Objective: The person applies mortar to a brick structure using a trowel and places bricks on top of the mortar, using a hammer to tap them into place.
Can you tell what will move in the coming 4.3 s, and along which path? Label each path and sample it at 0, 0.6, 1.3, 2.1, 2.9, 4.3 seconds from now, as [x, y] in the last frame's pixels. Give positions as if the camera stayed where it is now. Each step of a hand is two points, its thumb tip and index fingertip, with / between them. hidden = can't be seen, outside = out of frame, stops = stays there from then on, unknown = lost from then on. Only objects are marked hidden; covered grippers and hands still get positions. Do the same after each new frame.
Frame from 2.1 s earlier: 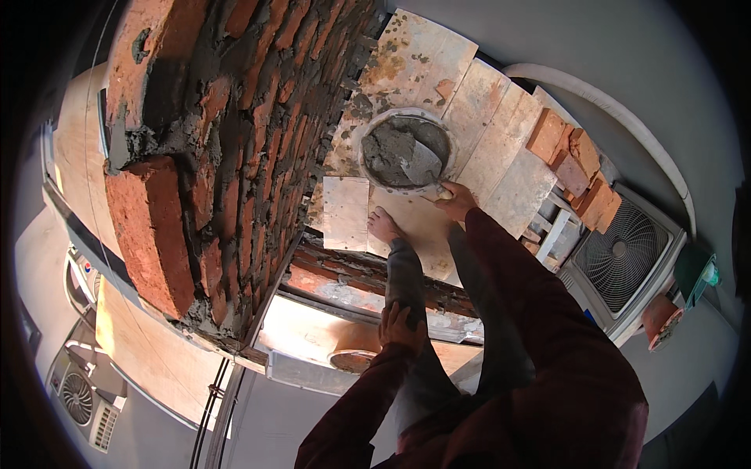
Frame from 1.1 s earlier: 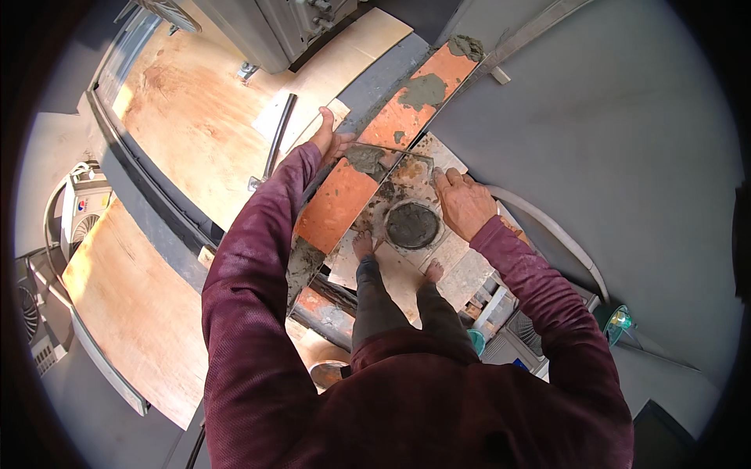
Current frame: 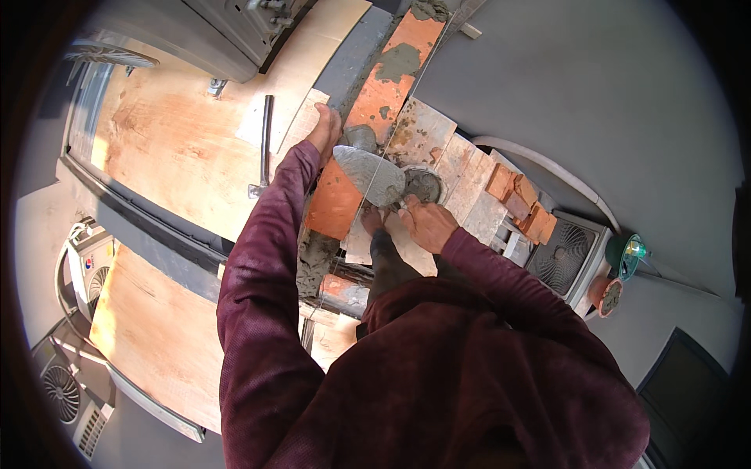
steel trowel with wooden handle: [373, 178] [387, 176] [414, 171] [352, 156] [350, 160] [389, 224]
left hand: [317, 99]/[339, 117] [301, 103]/[335, 122] [348, 173]/[313, 144] unknown
right hand: [404, 211]/[415, 208] [409, 210]/[412, 203] [436, 213]/[446, 201] [387, 199]/[395, 187] [382, 204]/[390, 194] [393, 223]/[382, 238]

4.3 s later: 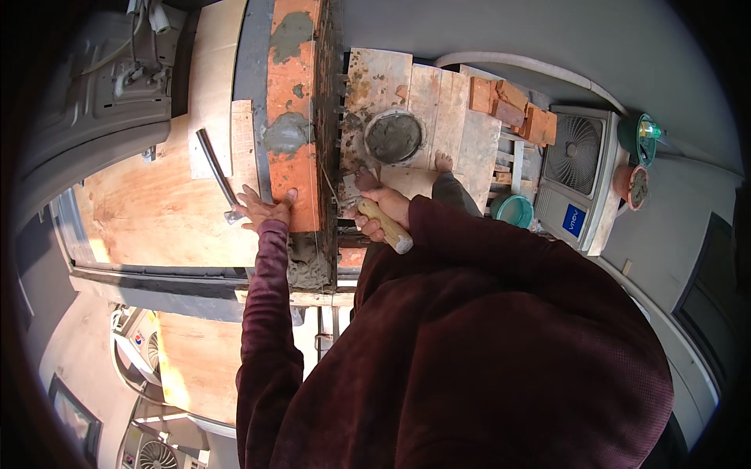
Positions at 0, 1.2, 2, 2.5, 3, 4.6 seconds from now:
steel trowel with wooden handle: [356, 197] [267, 142] [268, 36] [451, 90] [370, 126] [414, 133]
left hand: [296, 193]/[243, 188] [302, 183]/[238, 199] [294, 189]/[240, 216] [293, 280]/[281, 261] [398, 205]/[367, 199] [459, 226]/[445, 223]
right hand: [360, 193]/[352, 215] [293, 113]/[281, 109] outside/[291, 3] [498, 115]/[493, 93] [422, 109]/[414, 98] [439, 132]/[433, 132]

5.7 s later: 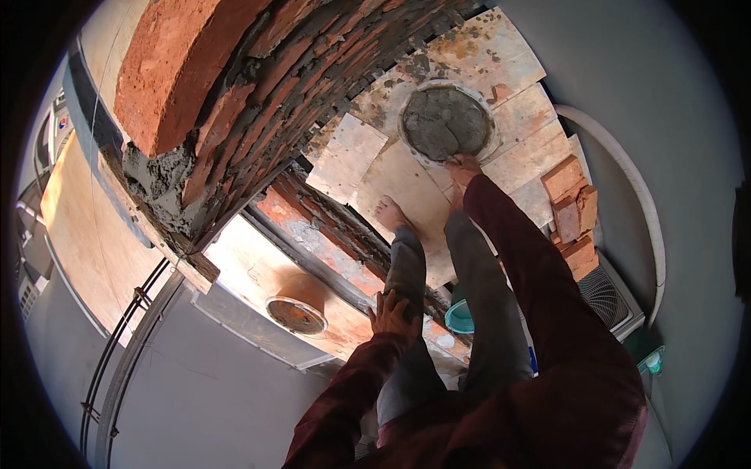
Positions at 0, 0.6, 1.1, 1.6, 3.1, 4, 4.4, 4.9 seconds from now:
steel trowel with wooden handle: [444, 143] [445, 155] [488, 151] [477, 199] [240, 233] [191, 189] [183, 219] [188, 201]
left hand: [417, 322]/[406, 301] [418, 325]/[410, 306] [425, 315]/[417, 298] [433, 312]/[425, 293] [383, 340]/[380, 328] [361, 347]/[356, 336] [348, 343]/[344, 330] [360, 342]/[355, 322]
right hand: [445, 162]/[446, 164] [445, 174]/[448, 167] [503, 191]/[504, 185] [539, 267]/[536, 244] [335, 314]/[371, 241] [237, 240]/[268, 208] [212, 259]/[257, 234] [222, 240]/[258, 224]

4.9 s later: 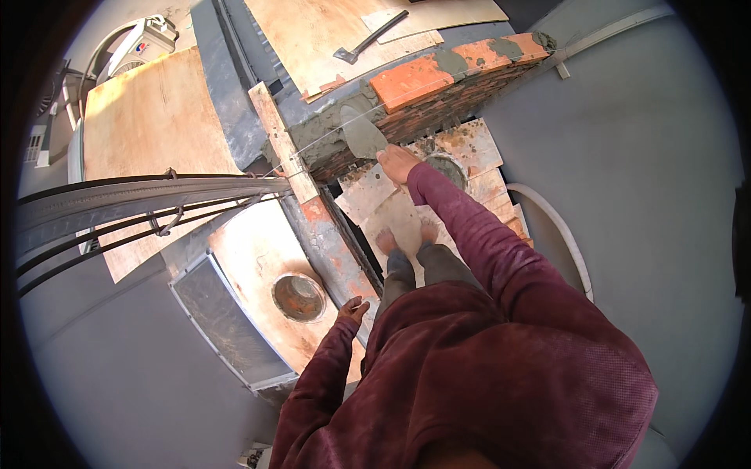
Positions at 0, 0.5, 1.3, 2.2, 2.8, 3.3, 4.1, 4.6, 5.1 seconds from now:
steel trowel with wooden handle: [364, 136] [411, 191] [446, 203] stops
flat orange brick: [519, 289] [519, 289] [519, 289] [513, 289] [454, 173] [306, 80] [318, 129] [332, 129] [336, 142]
left hand: [368, 305]/[360, 297] [379, 336]/[389, 317] [394, 309]/[395, 288] [418, 292]/[413, 271] [478, 194]/[461, 178] [376, 184]/[365, 179] [294, 173]/[304, 151] [323, 152]/[311, 153] [324, 162]/[312, 165]
right hand: [376, 156]/[385, 162] [416, 217]/[422, 218] [482, 261]/[491, 266] [512, 290]/[503, 292] [500, 212]/[494, 145] [344, 90]/[297, 57] [344, 138]/[306, 117] [351, 50]/[332, 44] [381, 42]/[375, 42]

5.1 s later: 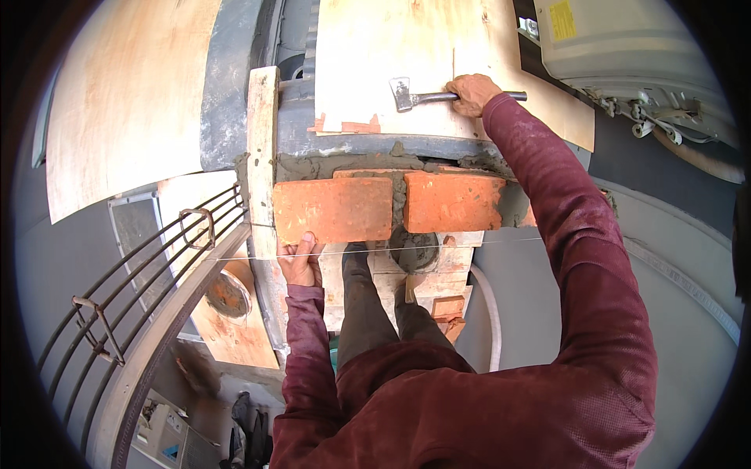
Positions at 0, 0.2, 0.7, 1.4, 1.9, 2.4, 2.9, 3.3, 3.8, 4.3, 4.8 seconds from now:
dark-handled mason's hammer: [446, 96] [446, 102] [426, 195] [410, 187] [406, 190] [404, 189] [417, 156] [444, 107] hidden hidden hidden
flat orange brick: [332, 210] [332, 211] [331, 205] [332, 203] [336, 199] [335, 200] [332, 204] [334, 206] [337, 187] [304, 153] hidden
left hand: [306, 234]/[291, 222] [307, 233]/[293, 222] [314, 221]/[296, 209] [316, 216]/[296, 204] [316, 214]/[298, 201] [313, 217]/[296, 202] [305, 221]/[298, 209] [283, 224]/[292, 217] [248, 204]/[278, 194] [212, 195]/[241, 171] [251, 171]/[269, 150]
right hand: [460, 99]/[453, 91] [469, 111]/[467, 101] [446, 208]/[457, 187] [432, 195]/[446, 178] [429, 199]/[444, 181] [424, 196]/[444, 179] [439, 170]/[453, 162] [463, 124]/[464, 112] [551, 249]/[542, 232] [436, 336]/[436, 333] [411, 307]/[413, 307]

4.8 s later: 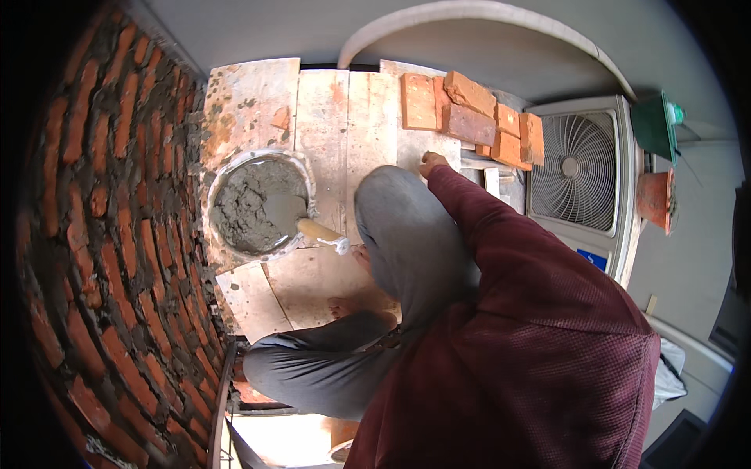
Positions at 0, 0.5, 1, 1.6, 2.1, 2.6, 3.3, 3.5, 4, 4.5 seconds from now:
small wooden block: hidden [508, 228] [504, 212] [302, 173] outside [161, 468] stops
left hand: outside/[151, 464] [115, 431]/[113, 399] [129, 450]/[126, 424] outside outside outside outside outside outside outside
right hand: [417, 169]/[419, 163] [400, 223]/[403, 218] [492, 203]/[497, 201] [346, 142]/[335, 93] [190, 468]/[153, 468] outside/[140, 465] outside/[136, 464] outside/[134, 461] stops

